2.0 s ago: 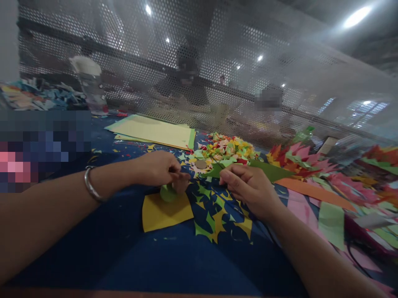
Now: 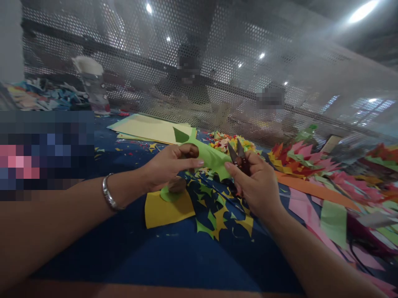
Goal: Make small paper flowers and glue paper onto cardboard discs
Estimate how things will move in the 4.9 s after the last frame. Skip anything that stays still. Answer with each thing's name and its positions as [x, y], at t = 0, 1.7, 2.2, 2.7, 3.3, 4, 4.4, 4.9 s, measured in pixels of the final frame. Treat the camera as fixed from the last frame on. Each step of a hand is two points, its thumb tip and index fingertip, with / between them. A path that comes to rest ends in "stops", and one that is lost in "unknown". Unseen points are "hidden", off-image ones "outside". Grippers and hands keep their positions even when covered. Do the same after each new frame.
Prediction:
light green paper sheet: [208, 155] hidden [173, 120] [175, 127] [178, 136] [176, 133] [178, 132] [172, 128]
small thread snips: [239, 158] [204, 158] [228, 142] [214, 154] [209, 158] [215, 155] [215, 156] [220, 156]
right hand: [225, 163]/[239, 168] [202, 165]/[208, 164] [217, 148]/[227, 156] [205, 161]/[216, 169] [202, 164]/[215, 170] [206, 161]/[214, 168] [206, 161]/[216, 170] [209, 159]/[218, 169]

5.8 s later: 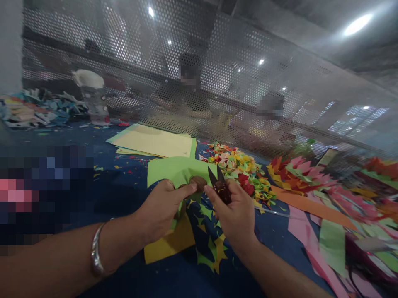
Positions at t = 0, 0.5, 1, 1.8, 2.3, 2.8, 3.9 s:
light green paper sheet: [177, 170] [171, 167] [166, 165] [175, 169] [176, 170] [176, 167] [171, 153]
small thread snips: [220, 185] [218, 177] [204, 183] [209, 183] [209, 184] [209, 184] [205, 186]
brown cardboard disc: [198, 184] [193, 177] [189, 171] [196, 180] [197, 180] [197, 180] [191, 178]
right hand: [207, 187]/[218, 198] [217, 184]/[214, 194] [207, 184]/[202, 199] [209, 185]/[212, 204] [210, 184]/[214, 204] [210, 185]/[214, 205] [208, 187]/[211, 206]

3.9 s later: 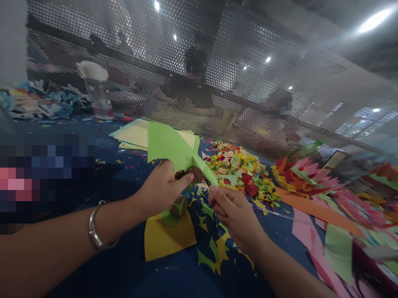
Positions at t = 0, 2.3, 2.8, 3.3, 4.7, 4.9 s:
light green paper sheet: [174, 149] [185, 150] [191, 148] [196, 147] [209, 143] [216, 143]
brown cardboard disc: [194, 175] [202, 188] [200, 188] [198, 188] [199, 180] [202, 185]
left hand: [194, 177]/[170, 185] [205, 191]/[198, 182] unknown
right hand: [211, 185]/[214, 205] [213, 186]/[221, 209] [214, 188]/[222, 210] [216, 188]/[226, 209] [218, 185]/[216, 206] [218, 184]/[216, 207]

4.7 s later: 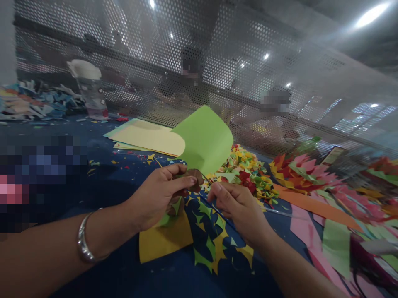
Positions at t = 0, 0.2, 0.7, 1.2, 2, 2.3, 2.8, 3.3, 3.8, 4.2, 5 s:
light green paper sheet: [204, 141] [210, 141] [227, 153] [239, 158] [242, 164] [241, 163] [240, 164] [238, 176] [240, 186] [239, 185] [187, 152]
small thread snips: [208, 180] [209, 183] [207, 184] [208, 184] [208, 184] [208, 183] [208, 183] [208, 184] hidden hidden [217, 181]
brown cardboard disc: [194, 179] [197, 184] [199, 189] [198, 187] [197, 186] [198, 186] [198, 185] [198, 185] [197, 186] [196, 187] [201, 199]
left hand: [199, 177]/[196, 178] [203, 184]/[198, 184] [206, 191]/[203, 189] [206, 190]/[199, 184] [207, 190]/[204, 187] [207, 190]/[204, 186] [205, 190]/[202, 186] [201, 190]/[201, 189] [202, 192]/[205, 191] [203, 193]/[205, 192] [208, 204]/[201, 187]
right hand: [213, 183]/[212, 205] [213, 183]/[212, 206] [212, 185]/[215, 209] [212, 186]/[216, 210] [212, 185]/[218, 210] [212, 185]/[216, 209] [212, 185]/[218, 209] [212, 186]/[220, 209] [211, 188]/[218, 205] [212, 190]/[220, 208] [206, 194]/[212, 200]

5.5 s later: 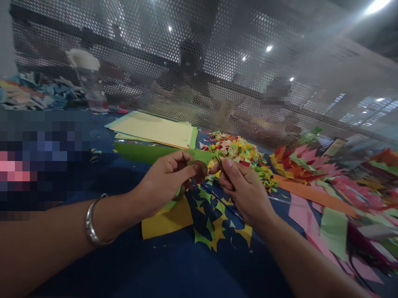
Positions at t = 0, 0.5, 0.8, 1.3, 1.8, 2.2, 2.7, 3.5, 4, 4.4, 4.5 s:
light green paper sheet: [155, 153] [136, 168] [134, 170] [135, 172] [133, 173] [133, 173] [133, 172] [131, 173] [135, 174] stops
small thread snips: [220, 161] [210, 166] [210, 165] [210, 168] [211, 165] [210, 165] [210, 166] [210, 168] stops
right hand: [222, 160]/[215, 176] [215, 166]/[217, 189] [215, 166]/[217, 188] [213, 168]/[217, 191] [215, 166]/[218, 190] [215, 167]/[218, 190] [215, 167]/[219, 190] stops

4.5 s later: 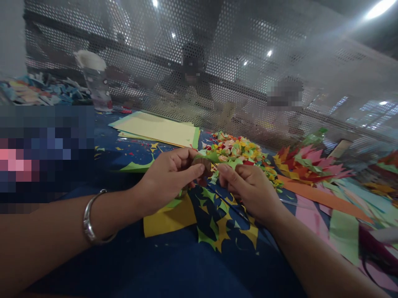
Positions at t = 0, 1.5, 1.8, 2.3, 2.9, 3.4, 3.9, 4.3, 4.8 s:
light green paper sheet: [139, 167] [138, 169] [138, 169] [137, 168] [138, 168] [138, 169] [170, 154] [158, 137] [163, 139]
brown cardboard disc: [202, 167] [205, 167] [205, 169] [205, 170] [202, 168] [203, 170] [199, 191] stops
left hand: [208, 166]/[203, 170] [208, 167]/[205, 173] [208, 170]/[208, 175] [206, 173]/[205, 176] [206, 175]/[209, 176] [205, 176]/[206, 180] [194, 180]/[195, 182] [180, 164]/[184, 164] [179, 192]/[190, 177]
right hand: [219, 165]/[224, 191] [219, 167]/[226, 189] [218, 167]/[228, 189] [216, 169]/[227, 190] [215, 170]/[229, 191] [214, 169]/[227, 191] [223, 162]/[233, 182] [214, 170]/[232, 186] [204, 201]/[222, 208]

